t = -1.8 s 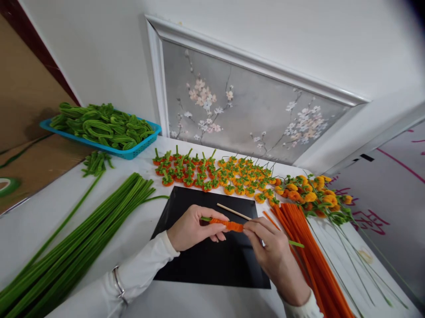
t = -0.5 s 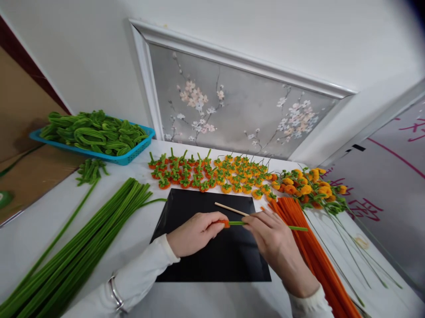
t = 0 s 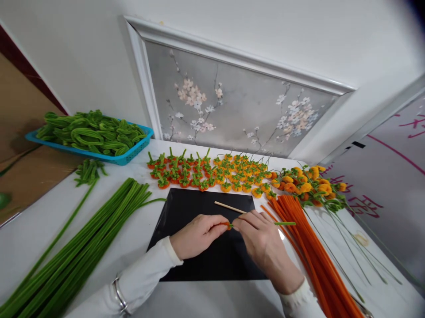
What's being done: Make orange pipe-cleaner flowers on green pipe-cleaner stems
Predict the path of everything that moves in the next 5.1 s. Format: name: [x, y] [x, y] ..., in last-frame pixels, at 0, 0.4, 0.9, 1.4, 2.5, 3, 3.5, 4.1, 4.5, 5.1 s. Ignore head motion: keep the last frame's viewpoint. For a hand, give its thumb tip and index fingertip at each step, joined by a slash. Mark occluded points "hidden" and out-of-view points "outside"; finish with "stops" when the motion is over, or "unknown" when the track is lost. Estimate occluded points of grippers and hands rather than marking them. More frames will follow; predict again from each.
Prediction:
orange pipe-cleaner coil on green stem: [225, 225] [218, 217] [214, 201] [220, 204] [217, 196] [221, 200] [219, 199] [222, 201] [223, 201] [225, 205]
left hand: [228, 226]/[234, 229] [214, 218]/[225, 207] [212, 209]/[215, 194] [223, 221]/[221, 197] [212, 203]/[212, 193] [216, 206]/[219, 203] [215, 207]/[218, 207] [220, 208]/[223, 210] [224, 211]/[226, 213] [223, 210]/[225, 213]
right hand: [240, 223]/[232, 226] [261, 218]/[249, 214] [248, 235]/[233, 234] [247, 235]/[238, 236] [231, 229]/[226, 232] [229, 228]/[226, 234] [228, 230]/[223, 233] [228, 229]/[223, 229] [230, 228]/[223, 229] [228, 231]/[222, 231]

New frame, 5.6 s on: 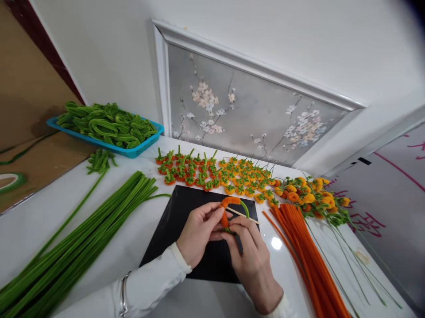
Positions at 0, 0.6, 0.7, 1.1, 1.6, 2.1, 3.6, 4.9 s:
orange pipe-cleaner coil on green stem: [227, 203] [226, 205] [225, 204] [226, 206] [224, 204] [230, 208] [222, 238] [218, 219]
left hand: [228, 209]/[229, 209] [226, 210]/[226, 211] [225, 209]/[226, 208] [225, 210]/[225, 210] [221, 208]/[222, 207] [229, 215]/[228, 217] [232, 231]/[230, 239] [226, 212]/[227, 214]
right hand: [231, 233]/[225, 230] [234, 233]/[227, 231] [233, 233]/[226, 231] [230, 236]/[221, 234] [229, 237]/[221, 230] [232, 233]/[225, 225] [267, 211]/[262, 213] [245, 224]/[238, 223]

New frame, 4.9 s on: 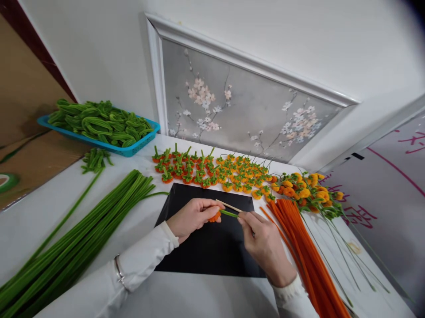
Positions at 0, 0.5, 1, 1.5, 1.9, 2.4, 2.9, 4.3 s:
orange pipe-cleaner coil on green stem: [216, 216] [221, 220] [227, 221] [232, 219] [227, 218] [226, 222] stops
left hand: [223, 208]/[224, 210] [224, 205]/[224, 215] [227, 220]/[216, 235] [225, 225]/[232, 229] [225, 217]/[225, 228] [226, 224]/[224, 232] [227, 222]/[221, 233] [227, 225]/[226, 229]
right hand: [242, 220]/[236, 218] [230, 222]/[223, 213] [224, 225]/[219, 214] [230, 221]/[227, 211] [227, 223]/[224, 213] [231, 218]/[230, 226] [232, 217]/[229, 217] [231, 214]/[228, 221]

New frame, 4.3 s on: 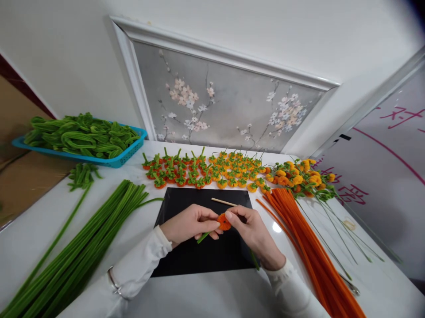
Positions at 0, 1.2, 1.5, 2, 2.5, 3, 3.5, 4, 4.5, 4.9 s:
orange pipe-cleaner coil on green stem: [224, 222] [230, 215] [232, 217] [229, 220] [224, 222] [221, 218] [216, 207] [217, 212] [215, 222] [217, 221]
left hand: [222, 223]/[223, 227] [223, 216]/[225, 229] [228, 214]/[233, 224] [230, 234]/[235, 211] [228, 228]/[232, 210] [229, 228]/[227, 217] [218, 205]/[217, 201] [219, 212]/[219, 207] [224, 216]/[230, 215] [220, 227]/[235, 219]
right hand: [225, 212]/[224, 219] [226, 220]/[226, 209] [228, 222]/[226, 210] [228, 225]/[236, 219] [235, 215]/[231, 217] [231, 215]/[226, 222] [231, 217]/[229, 213] [231, 216]/[222, 213] [223, 219]/[217, 220] [228, 214]/[223, 218]

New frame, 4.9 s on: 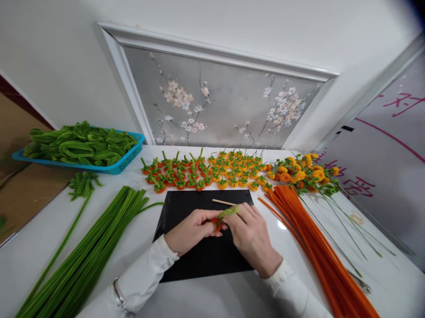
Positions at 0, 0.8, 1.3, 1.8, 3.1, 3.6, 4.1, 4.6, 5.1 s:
orange pipe-cleaner coil on green stem: [218, 223] [214, 220] [217, 220] [219, 220] [225, 216] [222, 215] [228, 217] [228, 224] [225, 213]
left hand: [221, 230]/[236, 220] [227, 229]/[231, 222] [219, 221]/[219, 216] [224, 231]/[223, 219] [223, 217]/[224, 214] [219, 219]/[228, 215] [229, 228]/[231, 205] [231, 232]/[240, 213] [223, 218]/[228, 209]
right hand: [228, 216]/[224, 220] [221, 224]/[218, 221] [228, 221]/[219, 216] [229, 219]/[220, 219] [240, 217]/[227, 218] [229, 216]/[224, 218] [232, 218]/[228, 219] [229, 225]/[227, 223] [237, 213]/[233, 201]

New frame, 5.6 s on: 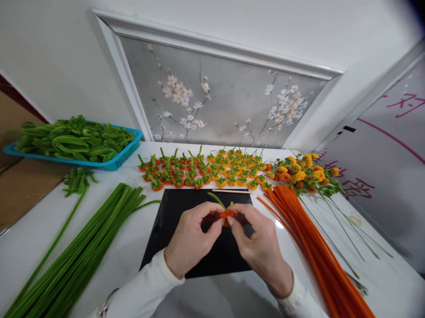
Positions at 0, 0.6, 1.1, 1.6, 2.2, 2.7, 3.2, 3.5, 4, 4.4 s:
left hand: [222, 219]/[228, 215] [227, 218]/[228, 216] [224, 218]/[231, 216] [226, 219]/[233, 216] [225, 223]/[234, 216] [226, 223]/[234, 213] [228, 226]/[237, 222] [225, 223]/[232, 210] [226, 218]/[227, 214] [226, 218]/[228, 216]
right hand: [234, 219]/[227, 212] [234, 216]/[228, 214] [235, 214]/[229, 217] [233, 219]/[228, 215] [236, 217]/[228, 216] [236, 216]/[233, 213] [234, 215]/[232, 220] [237, 211]/[230, 212] [231, 215]/[226, 215] [232, 217]/[231, 207]

